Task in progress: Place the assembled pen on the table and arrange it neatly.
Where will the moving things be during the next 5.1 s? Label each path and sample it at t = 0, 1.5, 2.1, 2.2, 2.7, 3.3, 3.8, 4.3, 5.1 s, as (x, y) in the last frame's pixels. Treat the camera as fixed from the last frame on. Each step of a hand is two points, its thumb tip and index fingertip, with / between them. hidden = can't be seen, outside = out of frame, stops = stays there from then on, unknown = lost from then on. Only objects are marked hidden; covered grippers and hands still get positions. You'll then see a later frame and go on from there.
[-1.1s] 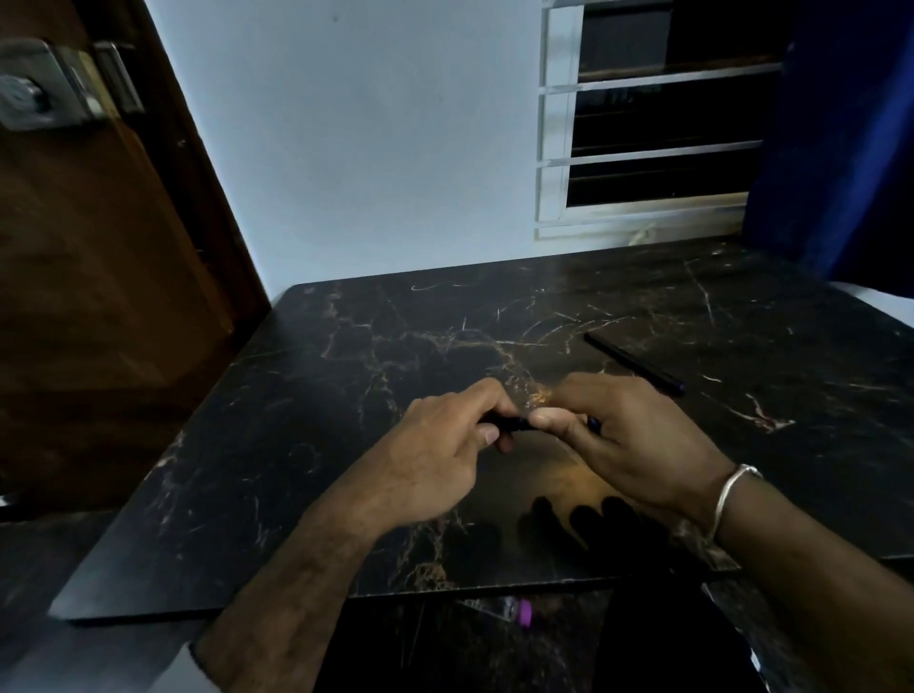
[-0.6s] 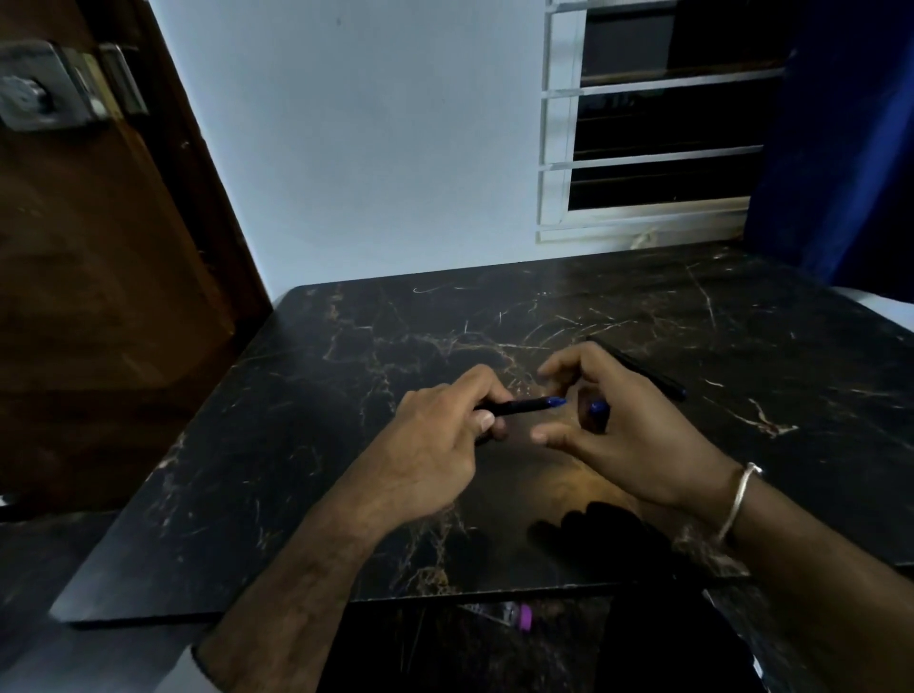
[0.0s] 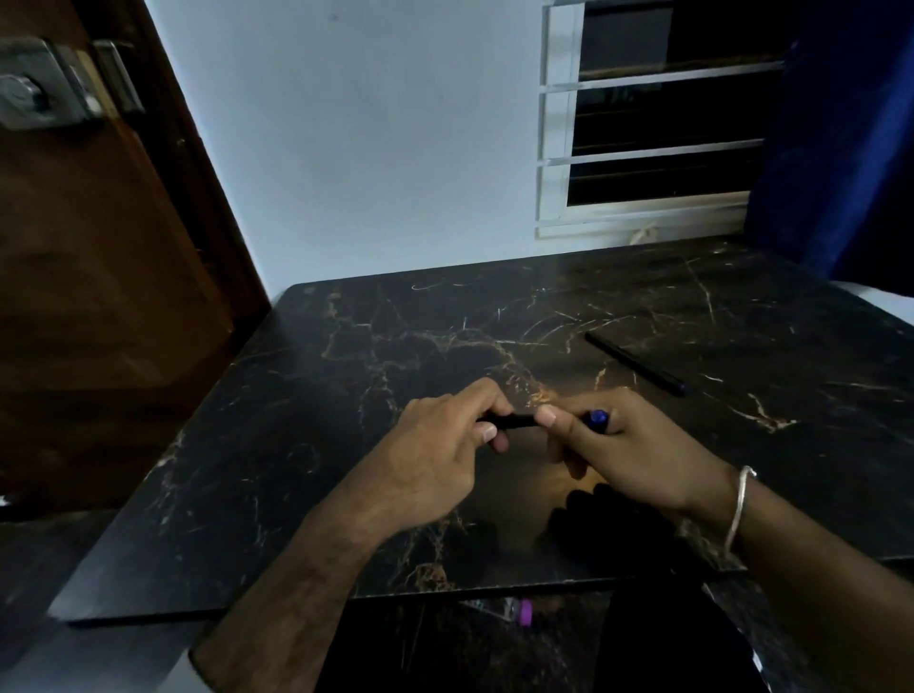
black pen with blue tip: (517, 420) (512, 394) (457, 372) (451, 363) (418, 356) (407, 402) (497, 435) (501, 446) (488, 438)
black pen: (634, 363) (634, 363) (629, 360) (631, 360) (430, 354) (415, 404) (487, 395) (475, 416) (477, 407)
slim purple pen: hidden (477, 435) (477, 435) (477, 435) (477, 435) (506, 465) (569, 436) (566, 440) (537, 410)
black and blue pen cap: (586, 420) (552, 381) hidden hidden hidden hidden hidden hidden hidden
left hand: (492, 423)/(519, 424) (487, 405)/(507, 390) (449, 400)/(461, 375) (447, 389)/(456, 374) (433, 376)/(439, 363) (412, 419)/(420, 427) (490, 398)/(481, 365) (499, 407)/(469, 388) (521, 422)/(483, 386)
right hand: (538, 411)/(549, 445) (532, 378)/(521, 379) (658, 379)/(652, 363) (660, 376)/(652, 361) (436, 410)/(440, 406) (531, 423)/(504, 437) (583, 401)/(552, 409) (561, 410)/(533, 407) (519, 440)/(527, 414)

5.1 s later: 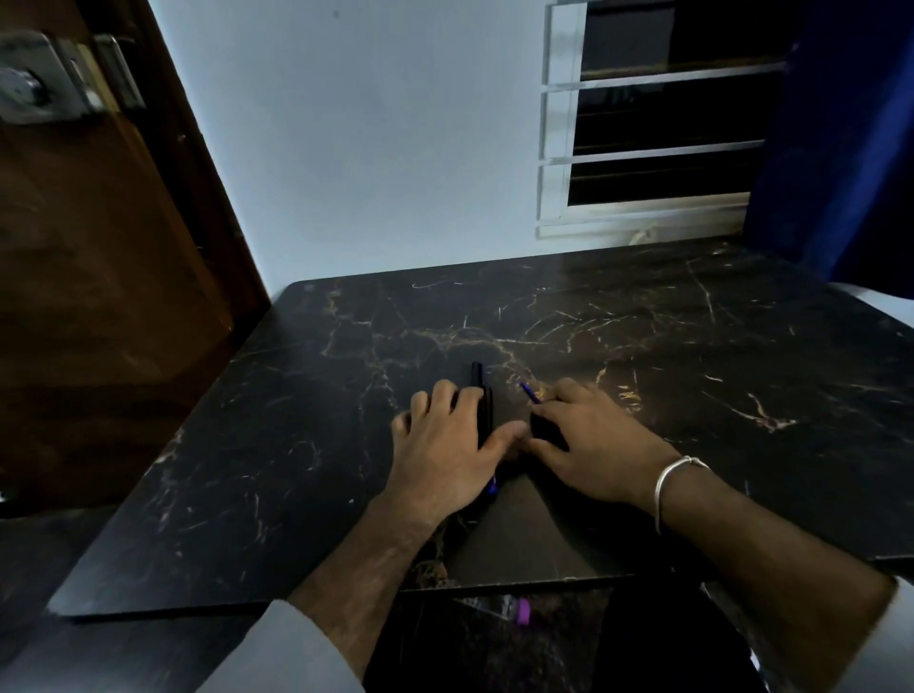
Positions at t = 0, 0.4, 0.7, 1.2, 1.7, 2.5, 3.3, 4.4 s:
black pen with blue tip: (488, 436) (488, 416) (492, 421) (494, 421) (492, 423) (495, 421) (493, 419) (477, 416)
slim purple pen: (540, 407) (538, 404) (541, 401) (548, 403) (560, 435) (551, 426) (532, 425) (507, 424)
left hand: (522, 420)/(484, 384) (529, 467)/(499, 404) (537, 448)/(498, 394) (527, 460)/(503, 392) (504, 471)/(501, 402) (521, 469)/(502, 401) (518, 462)/(504, 398) (495, 454)/(490, 401)
right hand: (520, 438)/(528, 412) (512, 443)/(526, 411) (520, 434)/(530, 418) (540, 428)/(532, 416) (577, 494)/(538, 408) (543, 467)/(525, 415) (535, 463)/(520, 415) (524, 472)/(501, 412)

